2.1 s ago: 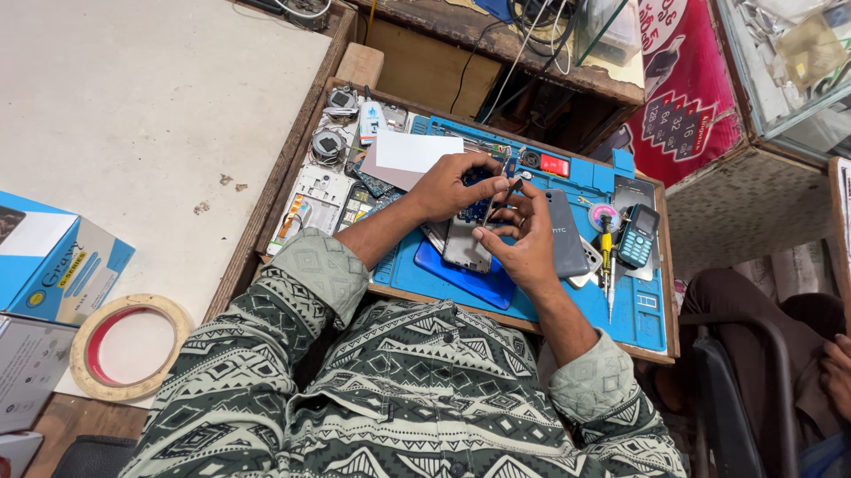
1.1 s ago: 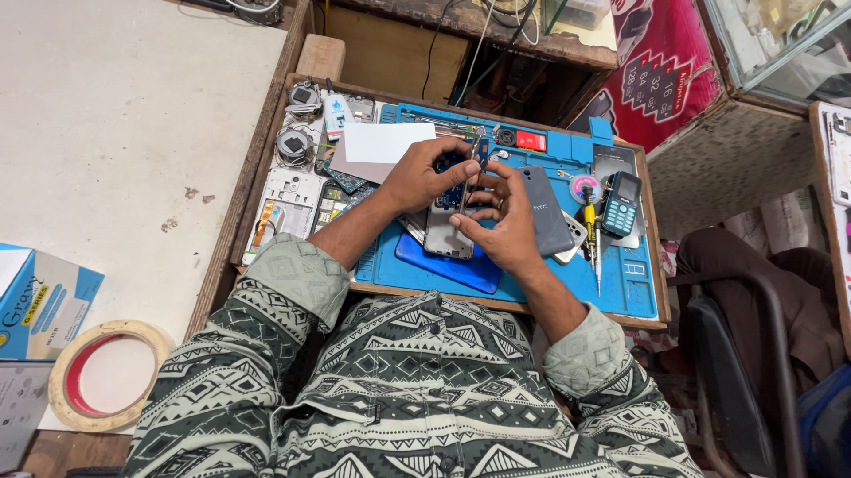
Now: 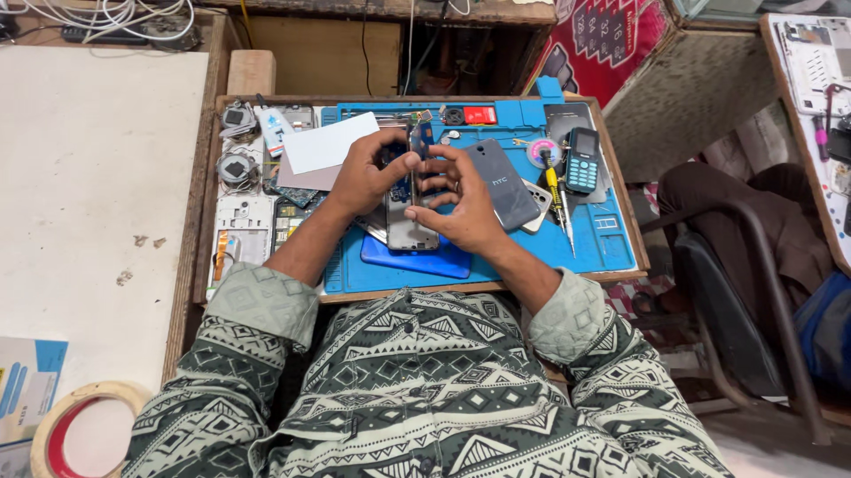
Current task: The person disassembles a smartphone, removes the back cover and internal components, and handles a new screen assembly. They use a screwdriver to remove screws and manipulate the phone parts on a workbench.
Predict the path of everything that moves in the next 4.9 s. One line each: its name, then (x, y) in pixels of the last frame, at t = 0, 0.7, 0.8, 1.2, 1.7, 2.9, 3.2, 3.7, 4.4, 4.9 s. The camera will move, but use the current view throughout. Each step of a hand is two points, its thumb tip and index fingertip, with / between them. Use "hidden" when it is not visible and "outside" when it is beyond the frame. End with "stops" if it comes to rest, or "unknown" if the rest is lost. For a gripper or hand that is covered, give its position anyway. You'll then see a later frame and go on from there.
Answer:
left hand: (416, 159)/(417, 151) (409, 160)/(406, 152) (409, 159)/(406, 152) (411, 162)/(409, 153) (413, 162)/(415, 145) (416, 170)/(419, 147) (409, 164)/(417, 145) (401, 162)/(418, 144) (389, 137)/(409, 143) (384, 134)/(410, 146)
right hand: (410, 216)/(430, 150) (404, 215)/(415, 163) (404, 215)/(416, 162) (404, 220)/(415, 162) (402, 220)/(416, 157) (412, 212)/(420, 162) (408, 209)/(413, 159) (408, 213)/(412, 162) (408, 212)/(416, 154) (435, 177)/(431, 152)

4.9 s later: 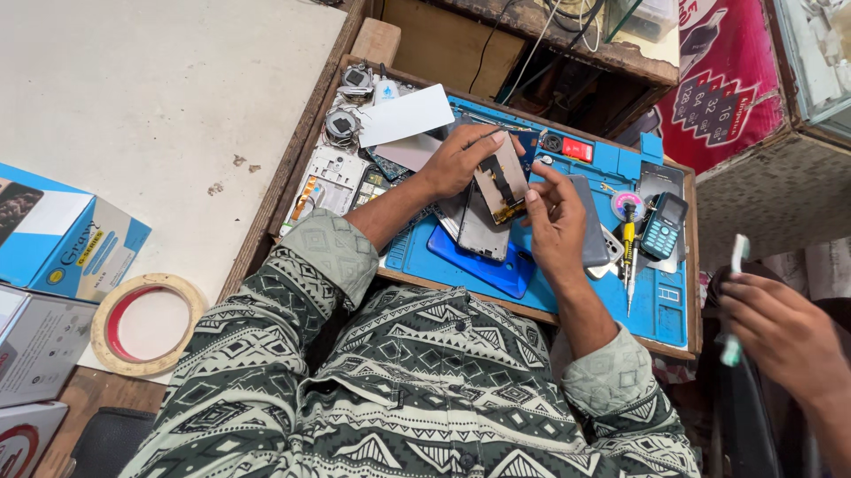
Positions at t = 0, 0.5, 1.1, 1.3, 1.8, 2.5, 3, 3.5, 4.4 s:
phone screen assembly with flex cable: (501, 178) (499, 182) (502, 173) (504, 171) (499, 172) (502, 168) (509, 173) (519, 167) (518, 184)
left hand: (500, 135)/(518, 154) (503, 136)/(517, 158) (516, 157)/(521, 154) (518, 160)/(525, 151) (519, 156)/(524, 157) (520, 149)/(525, 149) (514, 155)/(527, 148) (518, 187)/(531, 157) (519, 199)/(529, 164)
right hand: (530, 192)/(534, 167) (523, 194)/(519, 184) (528, 186)/(526, 177) (530, 187)/(528, 179) (523, 191)/(520, 178) (519, 192)/(522, 174) (533, 187)/(538, 166) (537, 190)/(536, 169) (498, 215)/(510, 185)

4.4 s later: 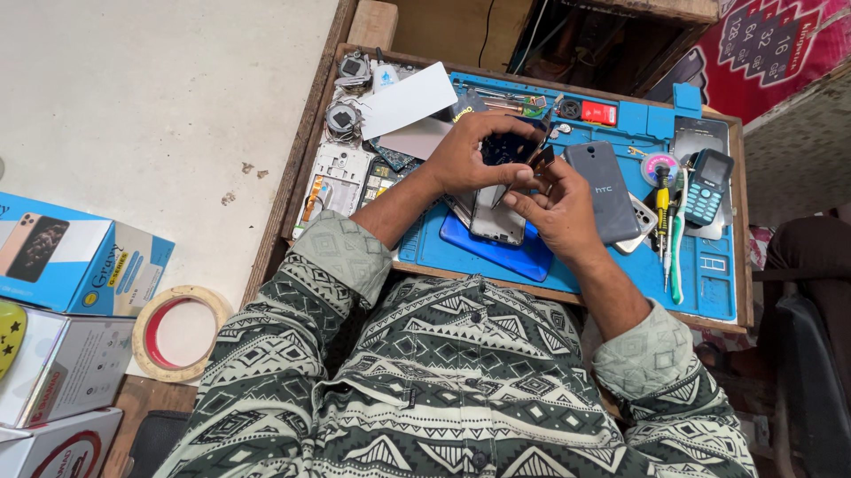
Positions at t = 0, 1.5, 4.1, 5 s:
phone screen assembly with flex cable: (527, 162) (503, 147) (549, 149) (529, 150)
left hand: (527, 179)/(536, 138) (510, 172)/(519, 131) unknown
right hand: (508, 197)/(519, 163) (494, 198)/(525, 147) (529, 172)/(553, 144) (522, 180)/(553, 148)

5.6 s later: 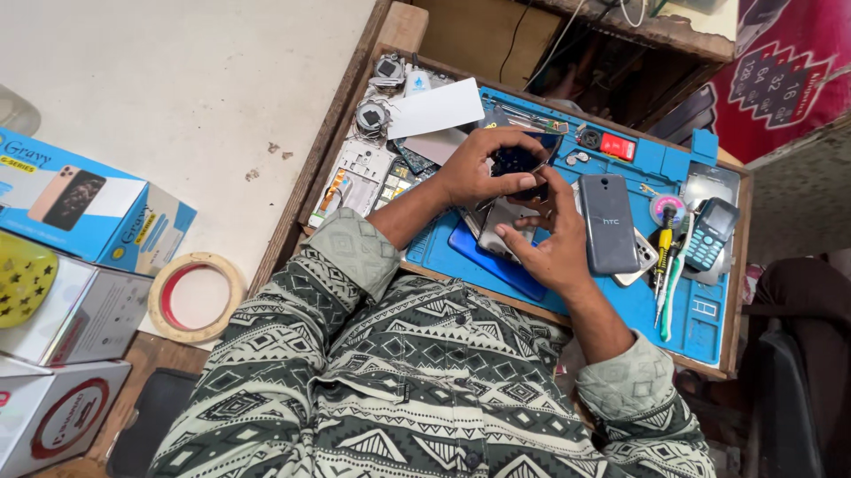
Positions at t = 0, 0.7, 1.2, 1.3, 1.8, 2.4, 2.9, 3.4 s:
phone screen assembly with flex cable: (521, 175) (535, 181) (518, 164) (519, 163) (524, 172) (585, 175) (577, 168) (539, 175)
left hand: (529, 185)/(538, 155) (539, 172)/(542, 157) (512, 127)/(542, 153) (510, 126)/(543, 150) (539, 185)/(535, 160) (524, 136)/(535, 149) (542, 151)/(537, 147) (517, 146)/(514, 145)
right hand: (501, 228)/(543, 166) (499, 228)/(545, 163) (501, 226)/(533, 169) (504, 222)/(533, 168) (497, 224)/(541, 168) (571, 218)/(558, 158) (544, 208)/(562, 161) (511, 208)/(545, 159)

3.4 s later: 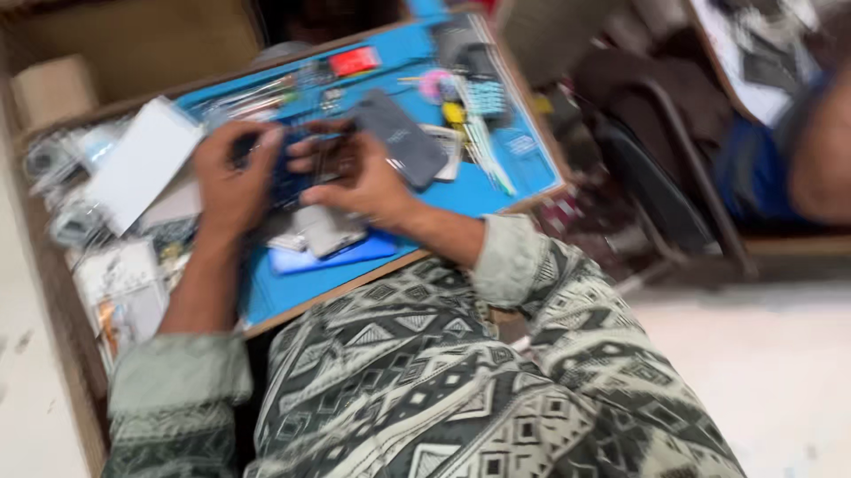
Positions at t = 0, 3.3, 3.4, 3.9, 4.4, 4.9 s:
phone screen assembly with flex cable: (319, 149) (377, 105) (378, 108) stops
white backlight sheet: (144, 165) (185, 147) (179, 140) (256, 163) (239, 171) (272, 184)
pinkish-grey film sheet: (173, 202) (242, 166) (239, 178) (254, 193) (245, 195) (255, 164)
left hand: (279, 134)/(279, 134) (210, 159)/(180, 155) (216, 150)/(182, 116) (273, 198)/(242, 144) (269, 177)/(247, 159) (263, 213)/(249, 175)
right hand: (317, 198)/(314, 130) (351, 163)/(374, 99) (351, 166)/(372, 104) (349, 168)/(363, 101) stops

